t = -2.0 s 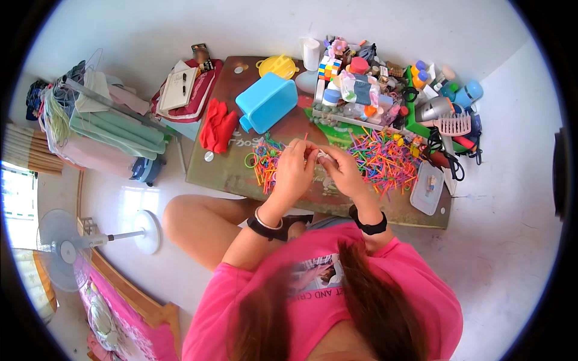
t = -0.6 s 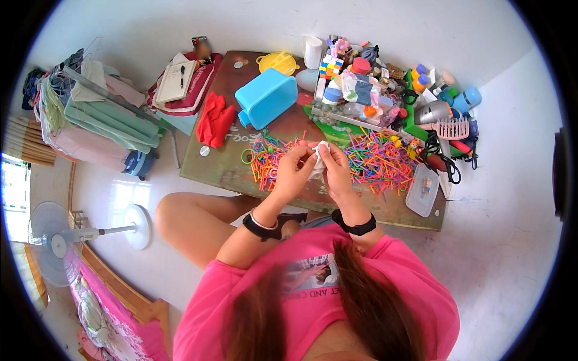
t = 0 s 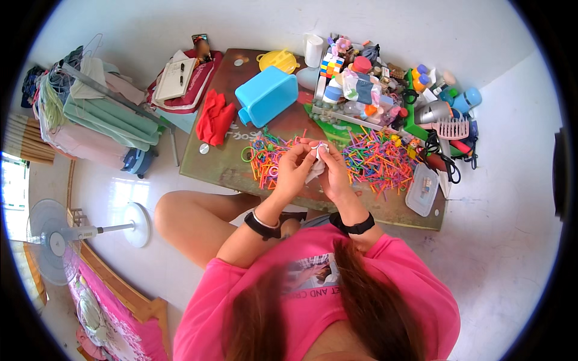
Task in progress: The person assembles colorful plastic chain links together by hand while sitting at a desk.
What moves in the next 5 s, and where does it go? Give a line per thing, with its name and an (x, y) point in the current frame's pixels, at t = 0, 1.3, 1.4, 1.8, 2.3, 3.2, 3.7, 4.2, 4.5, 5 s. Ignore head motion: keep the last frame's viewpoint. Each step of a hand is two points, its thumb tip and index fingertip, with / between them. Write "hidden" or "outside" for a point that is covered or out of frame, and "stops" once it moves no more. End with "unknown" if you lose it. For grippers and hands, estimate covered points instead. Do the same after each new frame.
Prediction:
white wipe: (317, 162) (323, 157) (322, 159) (325, 160) (340, 156) (328, 157) (307, 155) (313, 153) (303, 153) (312, 155)
left hand: (314, 151)/(316, 154) (314, 153)/(314, 150) (314, 154)/(314, 150) (312, 156)/(312, 151) (310, 154)/(309, 148) (304, 138)/(300, 136) (297, 149)/(296, 145) (295, 149)/(292, 143) (301, 151)/(300, 147) (311, 165)/(309, 148)
right hand: (322, 147)/(312, 145) (318, 156)/(314, 155) (317, 159)/(313, 157) (318, 160)/(312, 158) (332, 157)/(330, 152) (328, 160)/(326, 149) (307, 155)/(309, 145) (322, 147)/(327, 145) (314, 149)/(314, 148) (317, 148)/(311, 151)

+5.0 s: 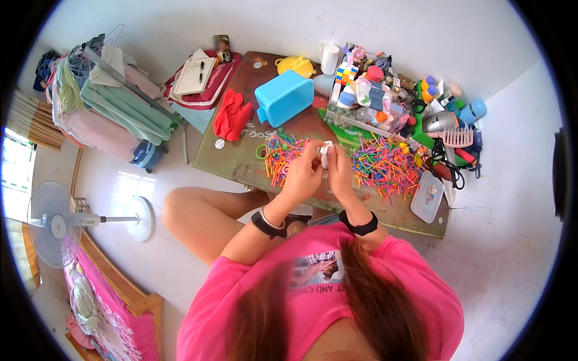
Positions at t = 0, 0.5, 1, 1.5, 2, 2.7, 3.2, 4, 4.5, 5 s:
white wipe: (325, 154) (334, 151) (334, 163) (334, 165) (329, 167) (345, 153) (333, 156) (336, 153) (333, 155) (340, 160)
orange-red plastic stick: (319, 147) (324, 149) (327, 152) (330, 152) (321, 159) (328, 149) (327, 155) (329, 152) (326, 150) (333, 154)
left hand: (323, 163)/(323, 147) (326, 156)/(320, 142) (324, 154)/(325, 146) (329, 156)/(332, 150) (320, 162)/(318, 157) (321, 155)/(318, 157) (325, 157)/(323, 160) (324, 153)/(320, 156) (323, 153)/(319, 154) (328, 158)/(326, 156)
right hand: (330, 148)/(324, 151) (342, 145)/(330, 145) (336, 151)/(329, 158) (336, 151)/(326, 165) (326, 162)/(322, 162) (348, 143)/(341, 137) (335, 150)/(331, 143) (337, 146)/(335, 136) (337, 145)/(331, 143) (343, 146)/(337, 148)

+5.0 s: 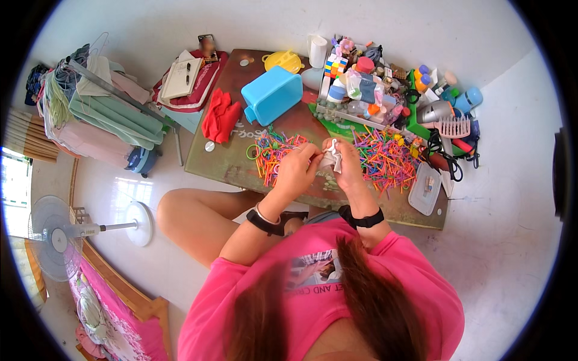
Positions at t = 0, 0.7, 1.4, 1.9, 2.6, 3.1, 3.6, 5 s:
white wipe: (331, 157) (325, 155) (320, 156) (326, 172) (336, 154) (329, 156) (339, 166) (324, 164)
left hand: (320, 156)/(317, 154) (319, 153)/(314, 153) (316, 155)/(314, 152) (313, 152)/(310, 149) (316, 153)/(316, 156) (319, 155)/(318, 158) (319, 158)/(315, 156) (300, 145)/(298, 141)
right hand: (335, 143)/(328, 145) (329, 142)/(322, 145) (322, 145)/(314, 145) (317, 153)/(315, 163) (335, 141)/(327, 140) (330, 143)/(322, 146) (330, 154)/(327, 154) (325, 157)/(321, 148)

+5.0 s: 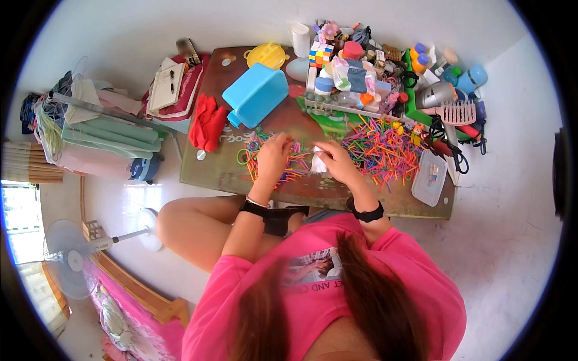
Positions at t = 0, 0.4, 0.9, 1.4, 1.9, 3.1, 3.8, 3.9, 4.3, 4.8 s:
white wipe: (319, 161) (311, 150) (326, 160) (316, 156) (313, 168) (316, 155) (325, 160) (319, 159) (318, 157) (324, 162)
green plastic stick: hidden (300, 142) (312, 154) hidden hidden hidden (314, 154) (309, 155) (308, 153) (319, 152)
left hand: (292, 144)/(289, 139) (297, 147)/(296, 141) (308, 157)/(307, 153) (309, 158)/(311, 156) (302, 152)/(302, 150) (309, 160)/(312, 160) (309, 160)/(310, 158) (306, 158)/(307, 155) (306, 158)/(306, 155) (309, 161)/(310, 155)
right hand: (319, 154)/(315, 144) (313, 147)/(310, 140) (324, 141)/(322, 140) (315, 147)/(307, 146) (307, 160)/(310, 166) (318, 145)/(311, 144) (326, 140)/(315, 146) (324, 142)/(312, 144) (323, 146)/(318, 144) (330, 144)/(320, 143)

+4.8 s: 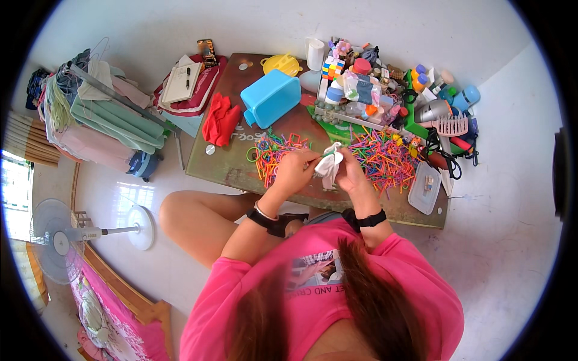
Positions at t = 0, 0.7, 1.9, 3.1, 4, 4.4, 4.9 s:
white wipe: (330, 164) (333, 157) (330, 165) (350, 163) (340, 158) (324, 167) (327, 167)
green plastic stick: (326, 154) (319, 145) hidden hidden hidden hidden hidden
left hand: (318, 161)/(318, 156) (314, 158)/(316, 153) (310, 155)/(311, 155) (308, 150)/(305, 147) (319, 162)/(317, 149) (318, 168)/(316, 153) (320, 169)/(316, 155)
right hand: (336, 149)/(327, 147) (336, 144)/(330, 143) (325, 158)/(325, 160) (351, 157)/(349, 151) (341, 142)/(332, 145) (322, 153)/(325, 159) (326, 149)/(325, 157)

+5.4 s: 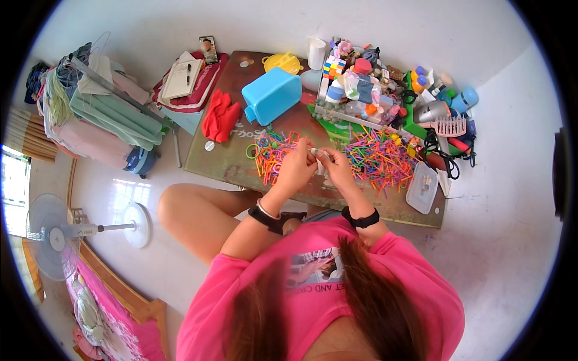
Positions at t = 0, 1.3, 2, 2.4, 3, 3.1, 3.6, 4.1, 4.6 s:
white wipe: (322, 161) (332, 168) (327, 163) (331, 163) (323, 172) (322, 172) (331, 162) (349, 150) (335, 160)
green plastic stick: (314, 154) (322, 155) (322, 157) (322, 158) (314, 157) (313, 157) (324, 157) (322, 150) (328, 161)
left hand: (316, 163)/(311, 147) (316, 161)/(314, 154) (319, 156)/(320, 157) (318, 160)/(316, 160) (312, 152)/(313, 152) (309, 149)/(311, 150) (321, 159)/(324, 160) (319, 158)/(319, 159) (326, 164)/(327, 165)
right hand: (318, 153)/(313, 154) (324, 159)/(322, 158) (327, 148)/(319, 148) (329, 148)/(326, 151) (315, 161)/(314, 161) (313, 164)/(313, 162) (325, 150)/(321, 150) (349, 137)/(340, 137) (333, 144)/(327, 149)

